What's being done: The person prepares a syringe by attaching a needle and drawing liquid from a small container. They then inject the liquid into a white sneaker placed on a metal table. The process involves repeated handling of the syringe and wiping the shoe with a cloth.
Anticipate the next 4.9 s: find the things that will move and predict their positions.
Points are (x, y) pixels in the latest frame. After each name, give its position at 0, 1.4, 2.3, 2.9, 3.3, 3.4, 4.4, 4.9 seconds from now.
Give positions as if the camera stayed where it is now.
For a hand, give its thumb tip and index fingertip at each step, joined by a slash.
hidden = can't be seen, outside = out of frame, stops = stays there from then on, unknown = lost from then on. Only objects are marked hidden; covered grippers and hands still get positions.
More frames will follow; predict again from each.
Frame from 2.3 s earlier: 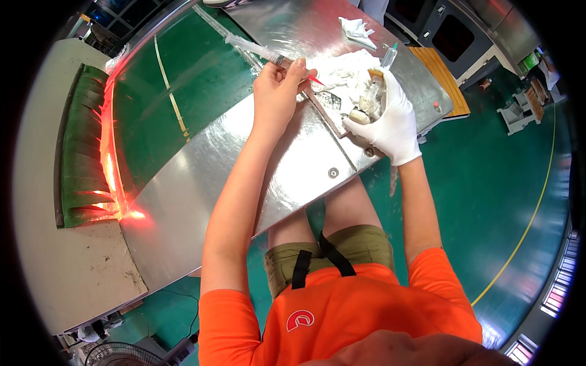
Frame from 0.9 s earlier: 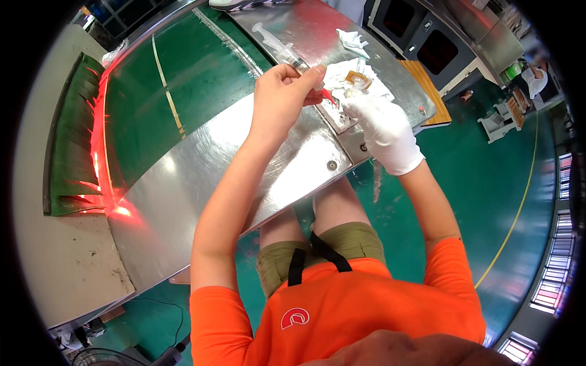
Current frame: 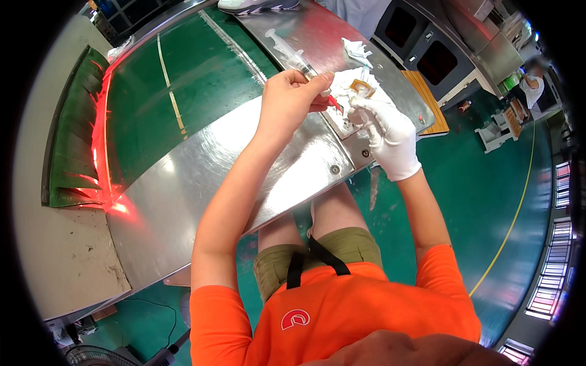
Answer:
clear syringe with red needle tip: (300, 64) (307, 66) (323, 84) (329, 88) (313, 77) (312, 77) (309, 72) (304, 71)
left hand: (330, 74)/(315, 89) (334, 93)/(320, 89) (345, 110)/(334, 101) (347, 113)/(334, 105) (336, 103)/(327, 96) (335, 104)/(327, 95) (332, 95)/(323, 88) (327, 91)/(315, 86)
right hand: (358, 118)/(357, 106) (374, 109)/(367, 83) (348, 114)/(355, 95) (353, 113)/(355, 95) (356, 115)/(358, 95) (356, 115)/(359, 95) (352, 116)/(359, 92) (357, 112)/(359, 93)

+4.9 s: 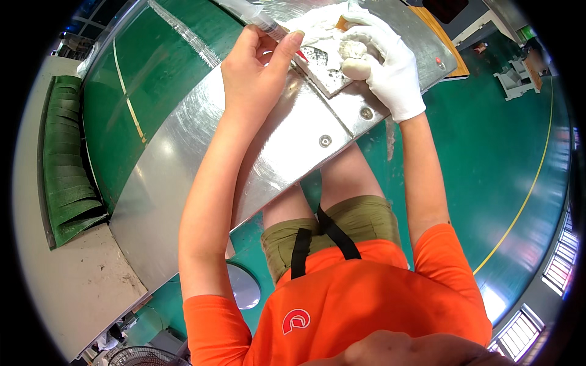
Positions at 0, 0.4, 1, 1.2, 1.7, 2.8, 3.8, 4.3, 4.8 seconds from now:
clear syringe with red needle tip: (261, 20) (280, 25) (273, 21) (281, 22) (294, 27) (299, 27) (296, 21) (304, 25) (290, 24)
green-tipped syringe with brown grip and padded plunger: (348, 26) (347, 26) (348, 24) (349, 25) (348, 25) (345, 27) (347, 24) (370, 23) (382, 118)
left hand: (297, 38)/(284, 35) (313, 45)/(295, 43) (305, 41)/(288, 39) (312, 43)/(293, 41) (318, 47)/(298, 42) (320, 53)/(302, 45) (319, 56)/(301, 42) (323, 63)/(303, 41) (316, 63)/(294, 42)
right hand: (350, 58)/(348, 34) (349, 59)/(349, 34) (352, 58)/(350, 34) (350, 58)/(348, 34) (351, 57)/(348, 33) (347, 59)/(346, 35) (367, 40)/(365, 24) (365, 41)/(375, 14) (382, 138)/(377, 96)

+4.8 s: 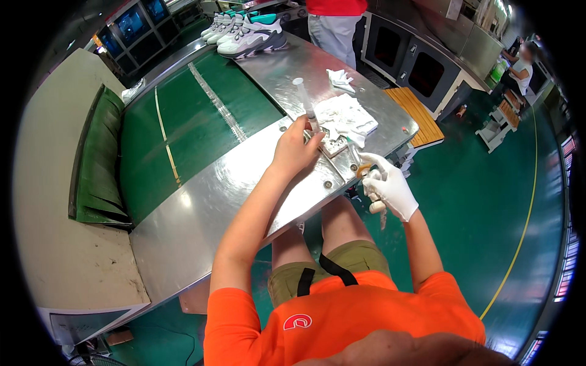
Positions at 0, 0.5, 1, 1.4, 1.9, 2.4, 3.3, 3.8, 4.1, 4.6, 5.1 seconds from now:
clear syringe with red needle tip: (309, 110) (304, 106) (302, 103) (303, 99) (327, 113) (323, 119) (328, 104) (325, 105) (324, 101) stops
green-tipped syringe with brown grip and padded plunger: (363, 170) (362, 174) (361, 174) (361, 173) (361, 167) (349, 140) (350, 143) (350, 143) (350, 144) (365, 169) (330, 199)
left hand: (323, 136)/(310, 122) (319, 135)/(305, 118) (320, 135)/(303, 116) (317, 131)/(307, 115) (323, 136)/(320, 129) (319, 139)/(318, 130) (330, 131)/(323, 114) (328, 131)/(318, 109) (326, 132)/(314, 109) (293, 123)/(283, 106) (319, 175)/(325, 163)
right hand: (364, 182)/(360, 157) (364, 189)/(362, 161) (361, 189)/(361, 161) (361, 189)/(361, 160) (362, 180)/(362, 153) (349, 153)/(349, 129) (350, 155)/(350, 133) (351, 155)/(351, 131) (352, 155)/(351, 132) (371, 181)/(367, 157) (332, 213)/(333, 190)

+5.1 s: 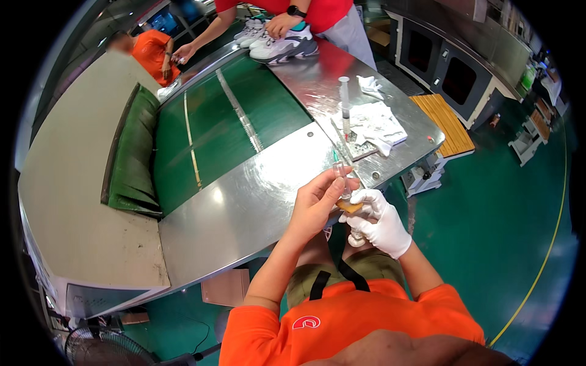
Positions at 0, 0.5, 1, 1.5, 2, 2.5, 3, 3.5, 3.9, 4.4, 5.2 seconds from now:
green-tipped syringe with brown grip and padded plunger: (349, 205) (324, 214) (295, 222) (291, 207) (292, 212) (285, 207) (304, 208) (315, 233) (310, 228) (302, 225) (313, 215)
left hand: (338, 181)/(346, 169) (322, 224)/(322, 206) (281, 202)/(287, 184) (262, 184)/(275, 165) (270, 184)/(288, 170) (262, 173)/(280, 159) (265, 172)/(283, 171) (274, 202)/(296, 199) (266, 199)/(284, 195) (264, 192)/(280, 190) (274, 187)/(286, 184)
right hand: (350, 219)/(353, 196) (338, 189)/(342, 192) (337, 183)/(336, 173) (312, 259)/(296, 184) (321, 276)/(284, 205) (302, 248)/(272, 206) (312, 209)/(298, 185) (318, 244)/(305, 219) (309, 233)/(294, 213) (296, 229)/(291, 204) (302, 230)/(299, 199)

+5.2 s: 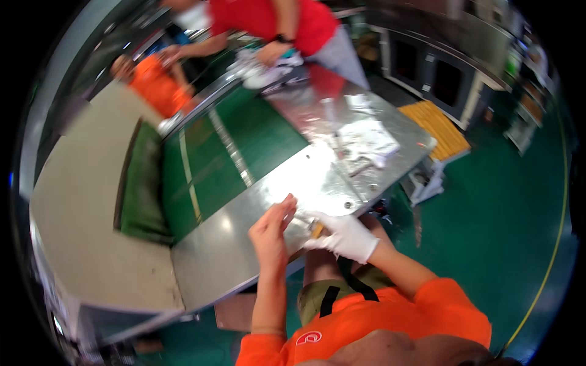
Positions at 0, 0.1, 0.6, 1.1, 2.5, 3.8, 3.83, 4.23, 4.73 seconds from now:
green-tipped syringe with brown grip and padded plunger: (317, 230) (312, 225) (323, 246) (317, 227) (333, 202) (404, 119) (416, 121) (462, 161) (458, 170)
left hand: (278, 208)/(289, 204) (276, 206)/(287, 201) (289, 217)/(304, 216) (301, 214)/(312, 203) (315, 191)/(319, 186) (357, 200)/(347, 180) (362, 205)/(355, 185) (413, 154)/(412, 148) (413, 155)/(412, 154)
right hand: (308, 245)/(302, 216) (308, 239)/(305, 209) (321, 249)/(312, 243) (317, 228)/(314, 229) (327, 247)/(328, 187) (382, 140)/(405, 110) (393, 143)/(419, 112) (437, 180)/(468, 154) (433, 192)/(461, 163)

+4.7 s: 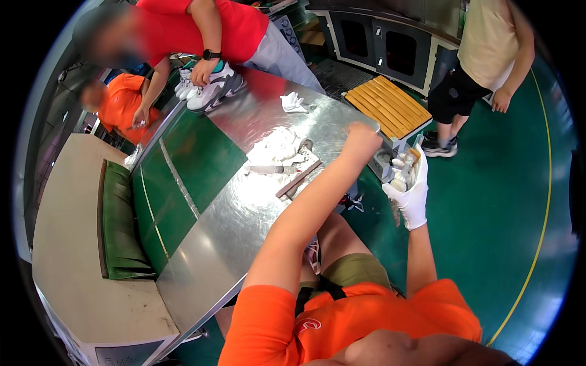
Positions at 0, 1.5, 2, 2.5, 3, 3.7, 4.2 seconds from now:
clear syringe with red needle tip: (272, 169) (272, 169) (269, 164) (286, 138) (279, 146) (288, 144) (263, 162)
green-tipped syringe with brown grip and padded plunger: (412, 156) (375, 180) (320, 210) (322, 202) (318, 207) (330, 201) (319, 131)
left hand: (365, 143)/(364, 142) (299, 214)/(305, 201) (292, 171)/(280, 152) (306, 153)/(301, 146) (300, 158)/(293, 151) (302, 154)/(297, 149) (280, 160)/(280, 156)
right hand: (384, 186)/(416, 146) (362, 243)/(376, 169) (345, 261)/(318, 203) (338, 252)/(320, 196) (335, 257)/(315, 199) (336, 258)/(326, 189) (304, 155)/(318, 127)

